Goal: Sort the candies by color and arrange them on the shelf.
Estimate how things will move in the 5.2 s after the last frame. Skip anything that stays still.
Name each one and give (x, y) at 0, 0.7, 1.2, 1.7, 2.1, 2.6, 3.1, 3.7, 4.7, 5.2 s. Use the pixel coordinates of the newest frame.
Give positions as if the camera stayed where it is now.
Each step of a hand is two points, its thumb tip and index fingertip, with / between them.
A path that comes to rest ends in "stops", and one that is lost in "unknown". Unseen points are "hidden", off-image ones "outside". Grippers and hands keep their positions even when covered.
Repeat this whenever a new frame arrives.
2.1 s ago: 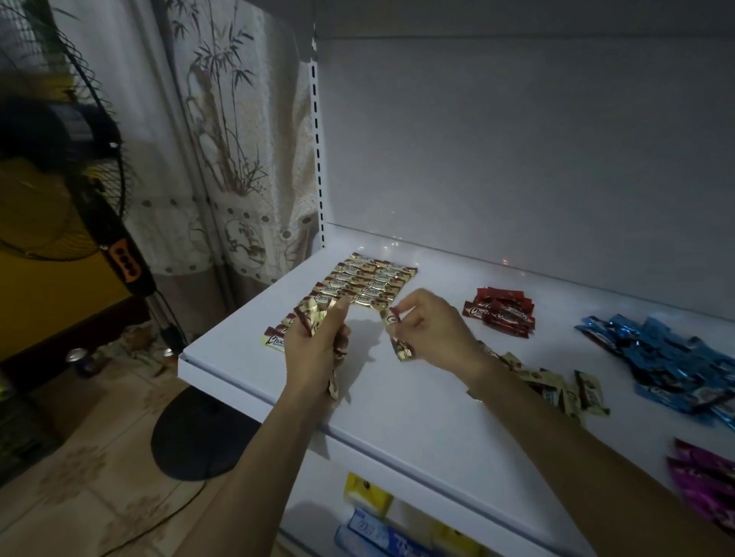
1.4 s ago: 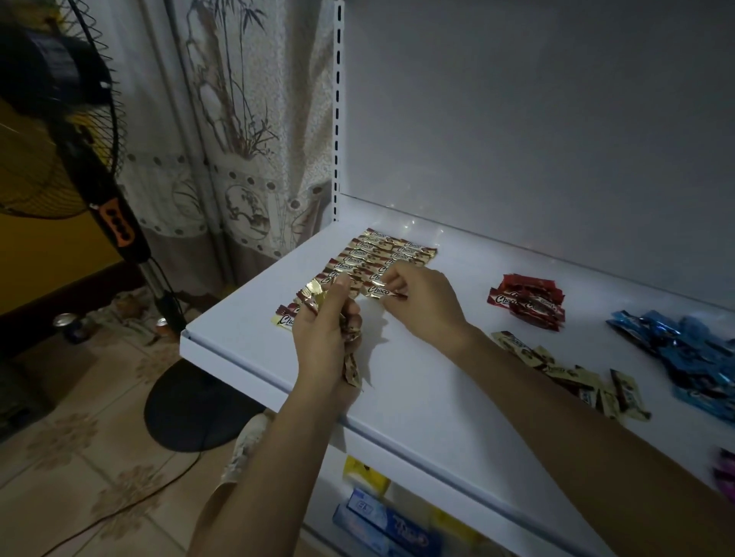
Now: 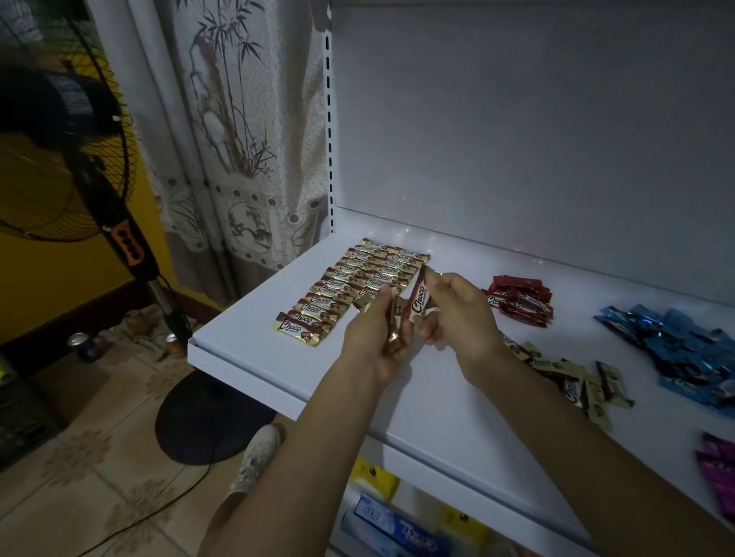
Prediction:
gold Choco candy bar: (418, 297) (402, 301) (388, 304) hidden hidden hidden hidden hidden hidden hidden
gold Choco candy bar: hidden hidden hidden hidden (391, 325) (408, 312) (403, 312) (365, 314) hidden hidden
gold Choco candy bar: hidden hidden hidden hidden hidden hidden hidden hidden (428, 311) (413, 321)
handful of gold candy bars: (387, 315) (353, 302) (328, 309) (336, 300) (364, 306) (360, 308) (354, 306) (326, 309) (393, 317) (371, 313)
left hand: (395, 285)/(408, 295) (385, 295)/(375, 304) (345, 303)/(338, 299) (351, 286)/(359, 289) (384, 294)/(395, 299) (386, 296)/(389, 310) (378, 291)/(380, 301) (311, 290)/(331, 298) (427, 324)/(423, 310) (389, 301)/(396, 311)
right hand: (427, 273)/(422, 292) (412, 316)/(413, 286) (385, 307)/(387, 294) (375, 288)/(378, 288) (402, 314)/(398, 314) (422, 313)/(421, 292) (394, 315)/(393, 294) (355, 314)/(365, 297) (431, 302)/(426, 309) (398, 328)/(409, 305)

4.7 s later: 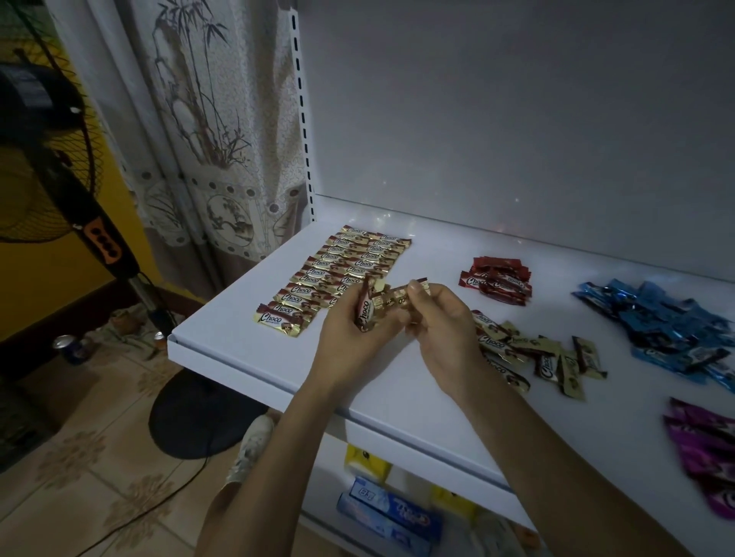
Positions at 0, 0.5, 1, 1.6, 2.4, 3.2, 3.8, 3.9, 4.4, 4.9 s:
gold Choco candy bar: (404, 295) (390, 306) (357, 308) (336, 317) (341, 308) (364, 300) (340, 325) (339, 315) (329, 320) hidden
gold Choco candy bar: hidden hidden hidden hidden hidden hidden hidden hidden (301, 301) (339, 309)
handful of gold candy bars: (370, 303) (348, 301) (289, 307) (296, 310) (273, 302) (275, 307) (273, 307) (273, 308) (283, 323) (284, 325)
left hand: (404, 308)/(400, 295) (366, 287)/(373, 297) (304, 292)/(313, 309) (315, 297)/(321, 314) (279, 287)/(282, 289) (290, 293)/(292, 290) (285, 292)/(290, 288) (281, 292)/(291, 288) (303, 300)/(317, 296) (314, 301)/(326, 317)
right hand: (408, 286)/(404, 294) (376, 313)/(386, 290) (363, 306)/(356, 301) (330, 323)/(330, 305) (337, 310)/(339, 299) (348, 289)/(355, 286) (328, 323)/(335, 312) (324, 313)/(329, 305) (322, 288)/(319, 291) (346, 303)/(344, 305)

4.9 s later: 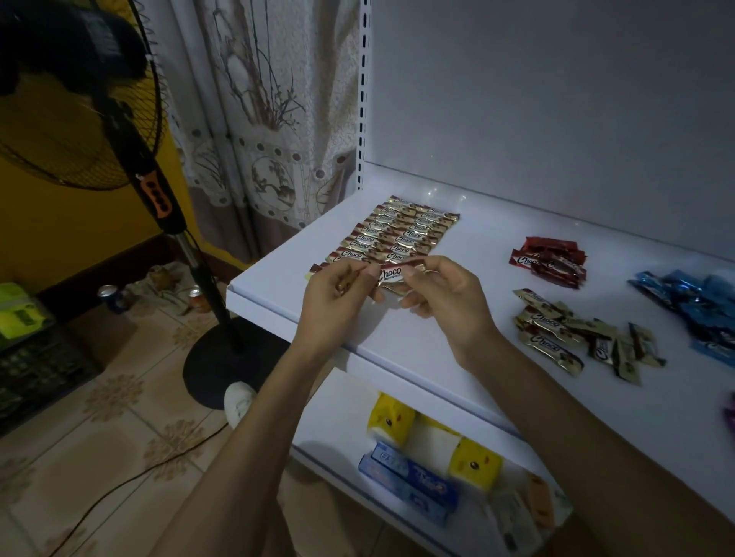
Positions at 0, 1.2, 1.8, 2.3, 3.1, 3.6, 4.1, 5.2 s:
gold Choco candy bar: (399, 272) (389, 291) hidden hidden hidden hidden (384, 293) (384, 293)
gold Choco candy bar: hidden hidden (379, 278) (393, 265) (376, 297) (375, 298) (373, 304) (373, 304)
left hand: (375, 263)/(386, 279) (310, 245)/(355, 263) (352, 234)/(398, 230) (371, 269)/(376, 257) (335, 309)/(345, 293) (333, 306)/(344, 289) (418, 348)/(428, 325) (577, 332)/(570, 310)
right hand: (406, 267)/(404, 269) (376, 291)/(385, 269) (374, 292)/(376, 273) (403, 278)/(411, 257) (359, 305)/(368, 284) (362, 306)/(367, 285) (450, 334)/(450, 321) (604, 313)/(583, 302)

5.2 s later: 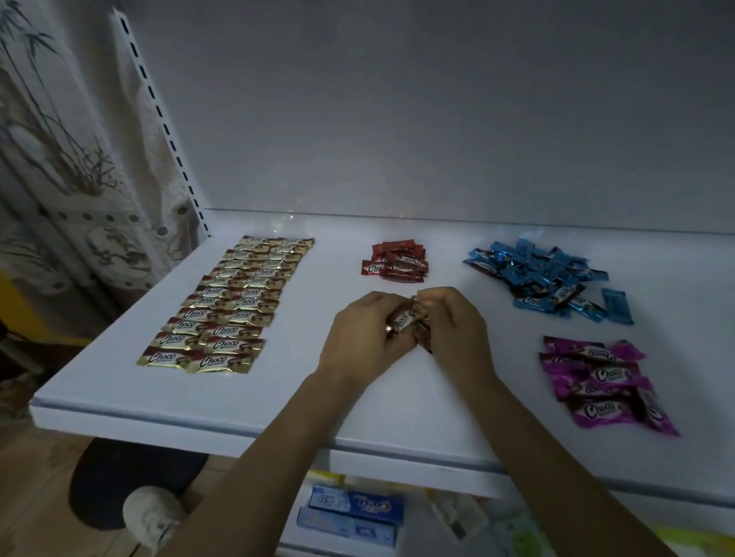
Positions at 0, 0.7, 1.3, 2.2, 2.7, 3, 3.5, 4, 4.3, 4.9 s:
gold Choco candy bar: hidden hidden hidden hidden (355, 260) (367, 241) (350, 248) (171, 246) (108, 325) (126, 374)
bunch of gold candy bars: (409, 322) (377, 305) (376, 312) (344, 296) (352, 302) (360, 298) (337, 281) (177, 303) (107, 345) (130, 365)
left hand: (417, 326)/(410, 306) (381, 305)/(382, 292) (386, 304)/(395, 307) (325, 265)/(364, 257) (332, 285)/(363, 280) (345, 282)/(371, 275) (322, 268)/(329, 268) (159, 259)/(182, 263) (107, 317)/(106, 335) (135, 352)/(129, 354)
right hand: (435, 301)/(418, 296) (434, 315)/(424, 295) (381, 286)/(392, 264) (354, 240)/(356, 249) (397, 235)/(387, 250) (404, 224)/(394, 223) (363, 217)/(353, 216) (220, 230)/(222, 232) (153, 298)/(158, 299) (161, 366)/(154, 367)

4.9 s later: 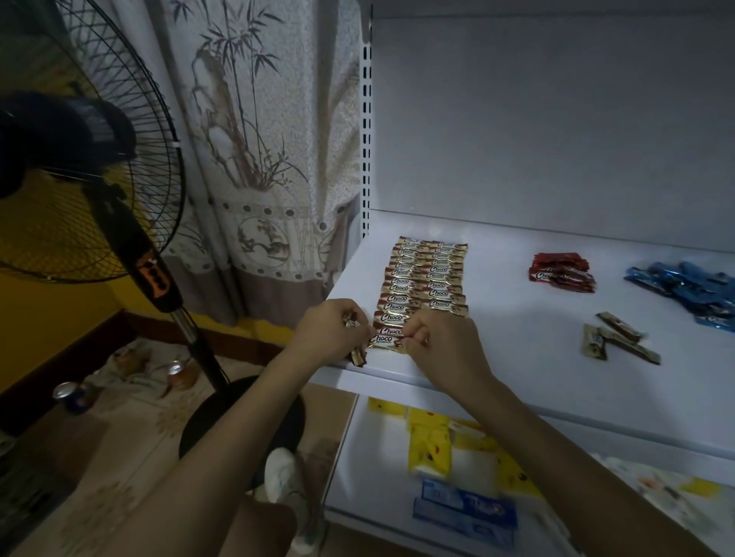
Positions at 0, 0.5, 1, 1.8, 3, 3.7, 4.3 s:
gold Choco candy bar: hidden (390, 319) (440, 298) (460, 292) (483, 314) (444, 337) (442, 350)
bunch of gold candy bars: (355, 336) (363, 301) (398, 310) (427, 344) (420, 335) (389, 331) (410, 338)
left hand: (372, 325)/(366, 326) (372, 280)/(375, 263) (410, 283)/(413, 263) (448, 296)/(451, 337) (449, 323)/(458, 332) (420, 326)/(419, 336) (425, 341)/(409, 344)
right hand: (404, 339)/(401, 338) (406, 290)/(402, 307) (467, 296)/(468, 291) (459, 317)/(447, 313) (469, 312)/(460, 316) (462, 336)/(459, 330) (453, 347)/(459, 340)

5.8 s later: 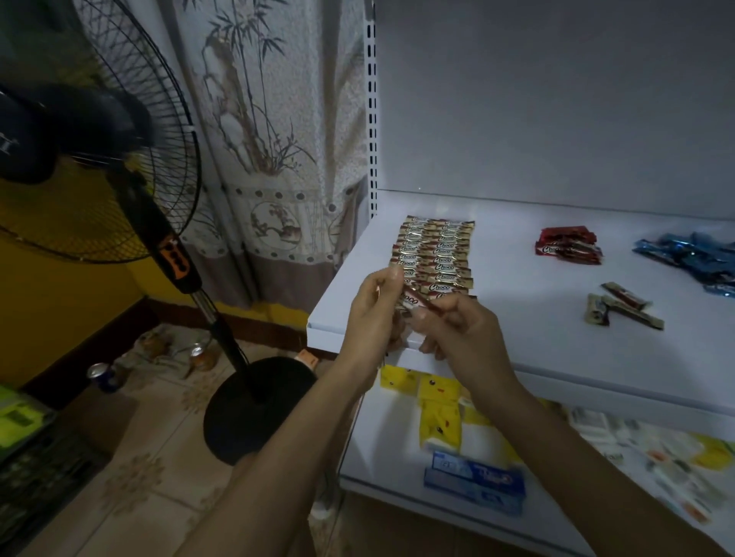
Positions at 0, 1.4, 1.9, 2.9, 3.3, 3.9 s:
gold Choco candy bar: (415, 302) (395, 321) (398, 320) hidden hidden hidden
gold Choco candy bar: hidden hidden hidden (459, 294) (447, 316) (452, 321)
bunch of gold candy bars: (394, 322) (357, 308) (360, 303) (396, 349) (395, 309) hidden
left hand: (394, 266)/(410, 268) (377, 305)/(367, 312) (379, 301)/(369, 310) (431, 304)/(442, 304) (428, 310)/(432, 305) (422, 323)/(430, 307)
right hand: (416, 308)/(422, 314) (417, 311)/(430, 322) (419, 313)/(428, 318) (480, 293)/(480, 286) (470, 307)/(472, 301) (469, 321)/(475, 317)

